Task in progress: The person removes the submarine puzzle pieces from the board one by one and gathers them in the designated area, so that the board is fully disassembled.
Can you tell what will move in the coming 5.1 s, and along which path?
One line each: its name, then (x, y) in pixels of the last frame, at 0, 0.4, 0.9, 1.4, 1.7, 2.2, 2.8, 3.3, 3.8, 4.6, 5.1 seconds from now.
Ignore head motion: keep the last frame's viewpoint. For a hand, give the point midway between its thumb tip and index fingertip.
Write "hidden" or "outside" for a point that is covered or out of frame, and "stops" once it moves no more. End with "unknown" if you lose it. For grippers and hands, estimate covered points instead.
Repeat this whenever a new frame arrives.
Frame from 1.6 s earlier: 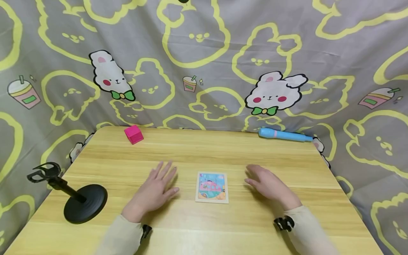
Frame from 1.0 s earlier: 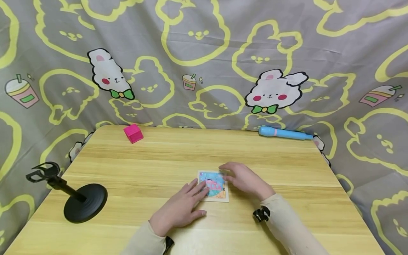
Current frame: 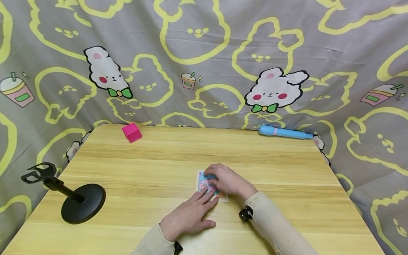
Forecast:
blue and purple corner puzzle piece: (202, 175) (202, 175) (202, 175) (202, 176) (203, 176) (202, 175) (203, 175) (208, 174) (237, 166) (245, 157) (244, 157)
right hand: (206, 179) (205, 179) (202, 176) (203, 175) (204, 174) (203, 174) (204, 173) (209, 171) (239, 162) (246, 154) (243, 154)

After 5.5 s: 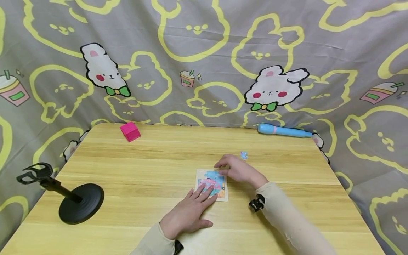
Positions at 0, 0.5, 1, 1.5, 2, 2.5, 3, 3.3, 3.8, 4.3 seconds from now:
light blue edge puzzle piece: (211, 174) (211, 174) (211, 174) (210, 174) (209, 174) (209, 174) (217, 170) (238, 163) (262, 157) (264, 155)
right hand: (217, 170) (208, 176) (208, 178) (208, 178) (209, 175) (210, 174) (218, 168) (239, 161) (265, 154) (266, 153)

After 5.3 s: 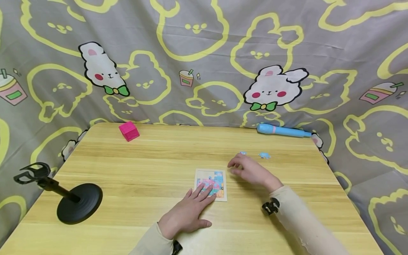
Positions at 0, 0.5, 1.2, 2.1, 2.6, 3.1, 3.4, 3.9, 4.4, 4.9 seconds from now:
light blue corner puzzle piece: (219, 175) (219, 175) (218, 175) (237, 168) (273, 163) (285, 160) stops
right hand: (230, 169) (217, 177) (216, 179) (237, 165) (272, 158) (287, 156) (286, 156) (283, 154) (265, 152) (229, 169)

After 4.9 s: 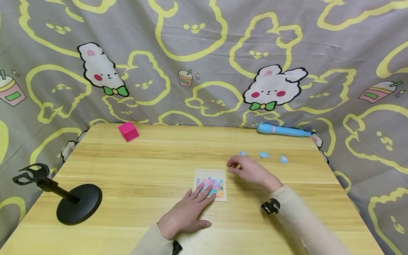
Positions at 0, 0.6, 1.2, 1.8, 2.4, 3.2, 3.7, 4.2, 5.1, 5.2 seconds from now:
pink and blue edge puzzle piece: (200, 181) (200, 181) (202, 182) (204, 183) (215, 174) (246, 168) stops
right hand: (229, 169) (205, 179) (205, 181) (204, 181) (220, 172) (248, 165) (247, 165) (234, 166) (210, 179) (210, 179)

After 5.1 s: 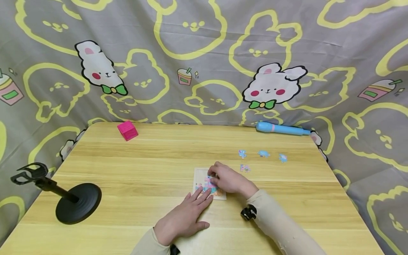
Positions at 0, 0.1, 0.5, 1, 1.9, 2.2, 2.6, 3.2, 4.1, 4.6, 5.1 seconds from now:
pink puzzle piece: (210, 181) (210, 182) (210, 181) (216, 176) (265, 170) stops
right hand: (209, 178) (209, 178) (210, 177) (219, 171) (267, 166) (268, 165) (268, 165) (240, 168) (216, 183) (217, 182) (219, 178)

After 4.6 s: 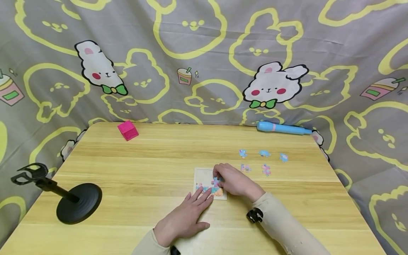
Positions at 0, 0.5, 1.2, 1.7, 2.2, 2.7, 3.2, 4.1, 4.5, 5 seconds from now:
blue and pink puzzle piece with dark mark: (217, 182) (220, 181) (270, 171) (285, 171) stops
right hand: (217, 182) (219, 178) (270, 168) (286, 168) (286, 166) (267, 165) (227, 176) (208, 186) (204, 189) (202, 184)

